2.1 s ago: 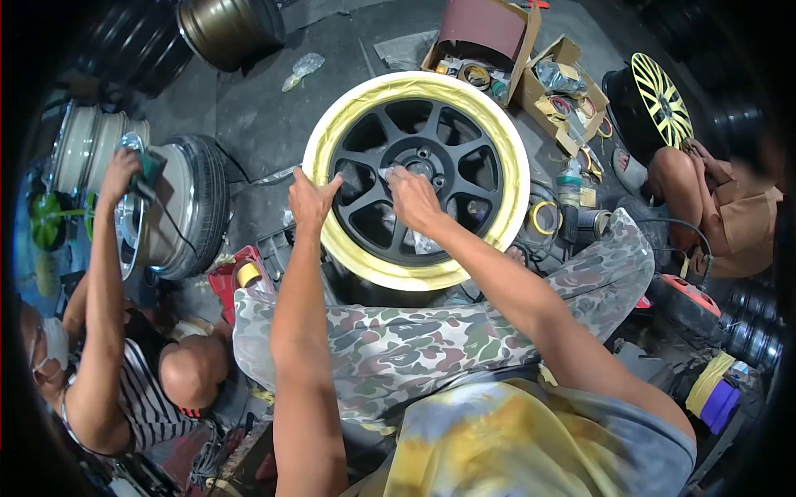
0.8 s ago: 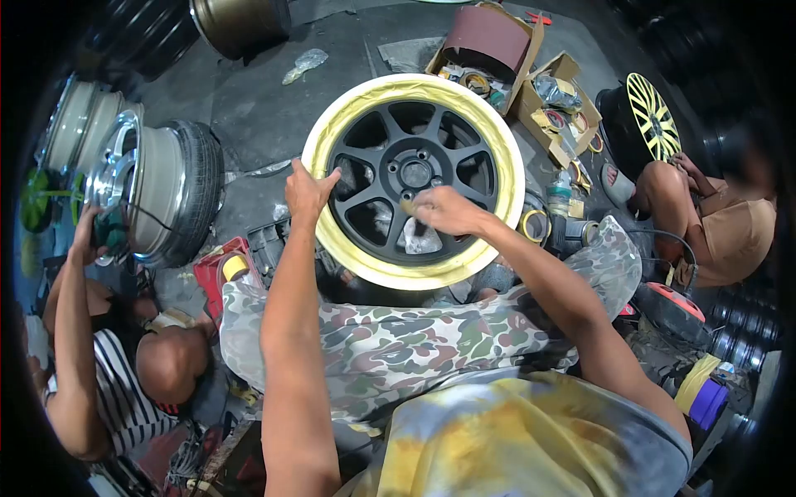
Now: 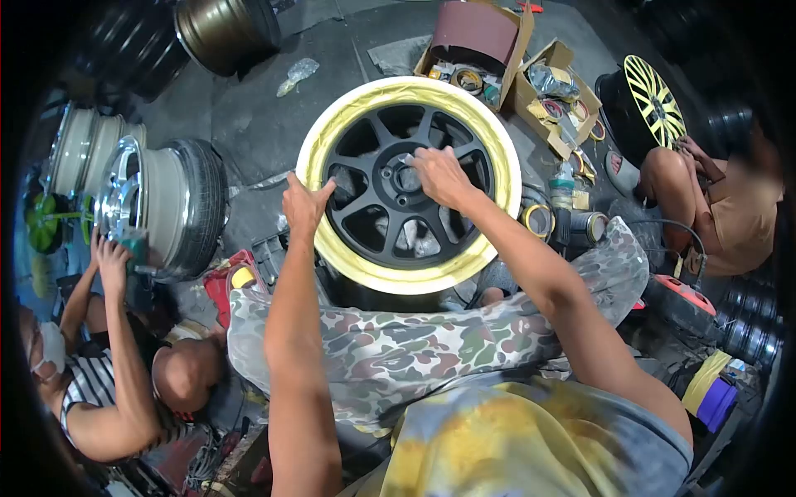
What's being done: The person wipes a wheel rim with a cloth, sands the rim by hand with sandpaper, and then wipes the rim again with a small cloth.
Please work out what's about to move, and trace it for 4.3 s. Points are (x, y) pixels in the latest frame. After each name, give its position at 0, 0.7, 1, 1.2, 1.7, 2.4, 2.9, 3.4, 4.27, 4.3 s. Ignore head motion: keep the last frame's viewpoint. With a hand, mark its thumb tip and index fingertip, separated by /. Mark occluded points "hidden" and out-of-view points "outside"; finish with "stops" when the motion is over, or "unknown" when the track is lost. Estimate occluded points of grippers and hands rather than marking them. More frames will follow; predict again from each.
small folded piece of sandpaper: (408, 160) (385, 168) (389, 163) (388, 165) (420, 201) (413, 200) (412, 208) (408, 142) (417, 213) (427, 211)
right hand: (421, 167)/(413, 161) (399, 175)/(395, 173) (400, 168)/(398, 167) (403, 168)/(392, 162) (423, 210)/(431, 209) (421, 204)/(420, 204) (425, 206)/(415, 201) (417, 146)/(413, 142) (431, 213)/(423, 212) (440, 214)/(433, 212)

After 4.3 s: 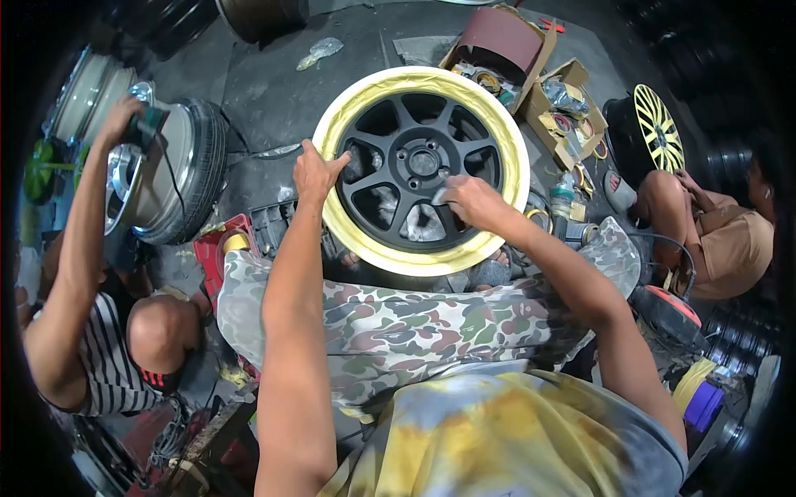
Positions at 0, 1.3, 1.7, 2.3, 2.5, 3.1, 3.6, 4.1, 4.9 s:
small folded piece of sandpaper: (440, 195) (454, 180) (451, 183) (498, 175) (500, 164) (501, 169) (497, 149) (370, 106) (393, 92)
left hand: (347, 153)/(312, 147) (421, 245)/(400, 234) (437, 259)/(412, 245) (450, 265)/(415, 251) (447, 261)/(412, 250) (445, 264)/(414, 252) (474, 247)/(449, 222) (456, 248)/(433, 220) (421, 258)/(416, 235)
right hand: (453, 199)/(445, 197) (465, 201)/(454, 184) (460, 201)/(455, 185) (498, 188)/(497, 172) (502, 178)/(499, 162) (503, 178)/(500, 165) (503, 155)/(497, 146) (378, 106)/(371, 105) (392, 93)/(392, 92)

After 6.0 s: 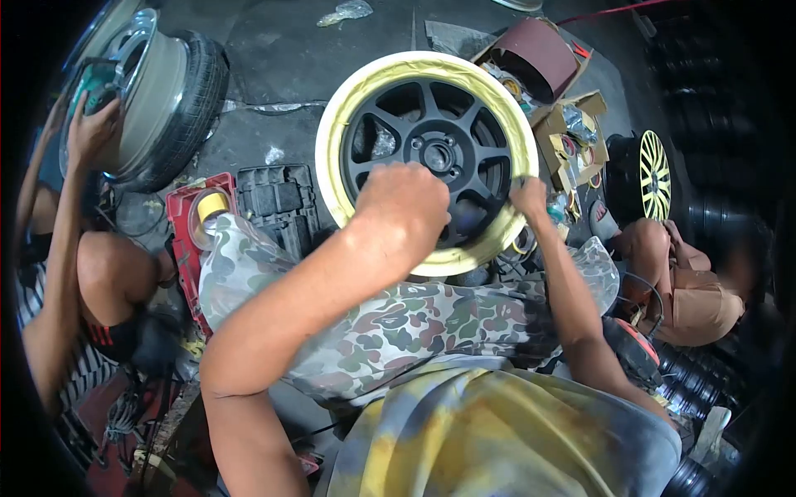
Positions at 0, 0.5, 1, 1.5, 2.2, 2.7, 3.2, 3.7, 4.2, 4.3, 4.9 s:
small folded piece of sandpaper: (517, 185) (502, 225) (486, 218) (448, 234) (458, 164) (461, 171) (455, 173) (429, 179) (429, 178) (431, 169) (458, 142)
left hand: (444, 218)/(420, 203) (423, 213)/(396, 198) (412, 246)/(402, 242) (421, 237)/(410, 226) (389, 177)/(377, 164) (392, 181)/(381, 165) (384, 174)/(380, 172) (409, 171)/(396, 157) (363, 117)/(349, 98) (349, 118)/(329, 95) (369, 130)/(322, 119)
right hand: (514, 181)/(515, 182) (509, 218)/(501, 212) (483, 221)/(486, 220) (444, 244)/(444, 238) (464, 173)/(465, 172) (457, 159)/(452, 169) (461, 174)/(465, 170) (439, 185)/(442, 186) (433, 180)/(432, 181) (436, 166)/(437, 166) (417, 140)/(421, 147)

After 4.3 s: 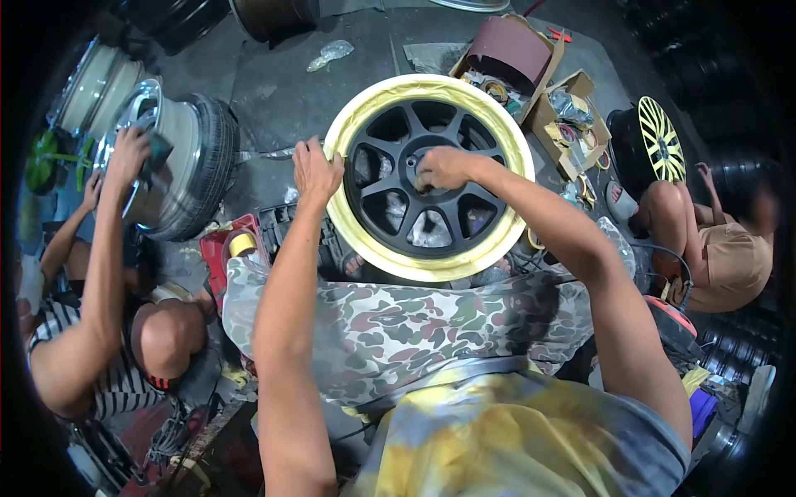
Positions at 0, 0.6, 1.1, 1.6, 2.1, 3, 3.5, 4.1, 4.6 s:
small folded piece of sandpaper: (422, 181) (441, 151) (457, 124) (441, 148) (469, 118) (428, 204) (391, 242) (399, 240) (375, 228)
left hand: (340, 150)/(319, 134) (360, 158)/(320, 155) (357, 165)/(317, 150) (353, 162)/(317, 157) (356, 160)/(316, 154) (356, 157)/(318, 156) (355, 157)/(316, 155) (356, 152)/(323, 156) (356, 152)/(324, 156)
right hand: (425, 177)/(427, 177) (407, 158)/(413, 164) (464, 125)/(451, 126) (451, 148)/(452, 145) (466, 120)/(466, 123) (437, 221)/(428, 203) (410, 250)/(390, 239) (421, 246)/(401, 232) (394, 238)/(376, 223)

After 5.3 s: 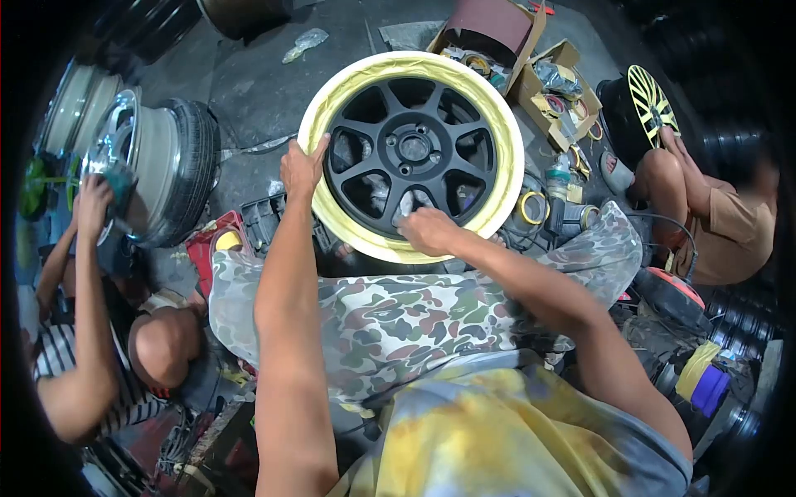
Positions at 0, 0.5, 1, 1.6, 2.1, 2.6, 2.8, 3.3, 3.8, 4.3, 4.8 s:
small folded piece of sandpaper: (402, 224) (442, 225) (437, 229) (411, 235) (441, 217) (441, 213) (423, 187) (439, 221) (399, 224) (386, 197) (411, 191)
right hand: (412, 229)/(413, 231) (442, 235)/(443, 234) (451, 241)/(442, 228) (421, 243)/(420, 238) (447, 217)/(443, 211) (447, 214)/(445, 210) (438, 190)/(426, 185) (448, 227)/(441, 219) (395, 224)/(395, 235) (414, 178)/(397, 183) (426, 187)/(417, 188)

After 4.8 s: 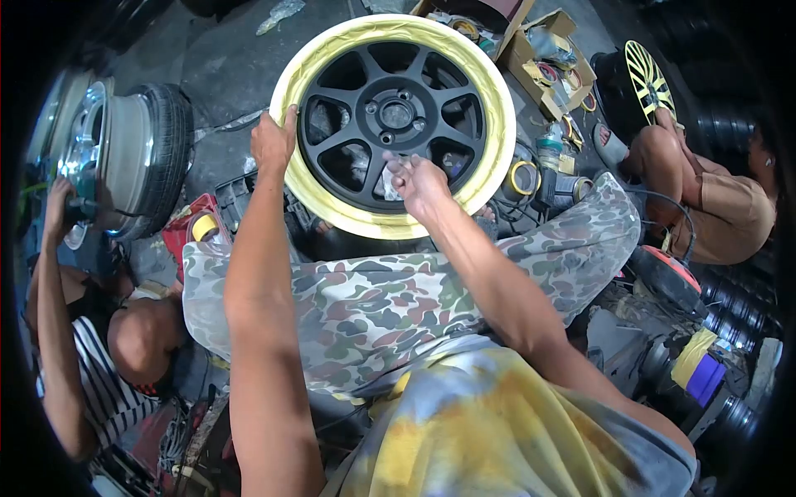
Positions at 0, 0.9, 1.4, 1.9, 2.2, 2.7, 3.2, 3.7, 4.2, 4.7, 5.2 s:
small folded piece of sandpaper: (394, 163) (435, 170) (423, 149) (390, 148) (388, 149) (387, 158) (386, 140) (410, 154) (434, 176) (357, 179) (473, 154)
right hand: (411, 158)/(400, 159) (424, 168)/(434, 160) (413, 153)/(425, 142) (380, 153)/(392, 143) (381, 153)/(392, 138) (377, 168)/(385, 154) (390, 156)/(394, 138) (403, 165)/(416, 149) (420, 176)/(437, 167) (378, 173)/(375, 172) (467, 156)/(476, 147)

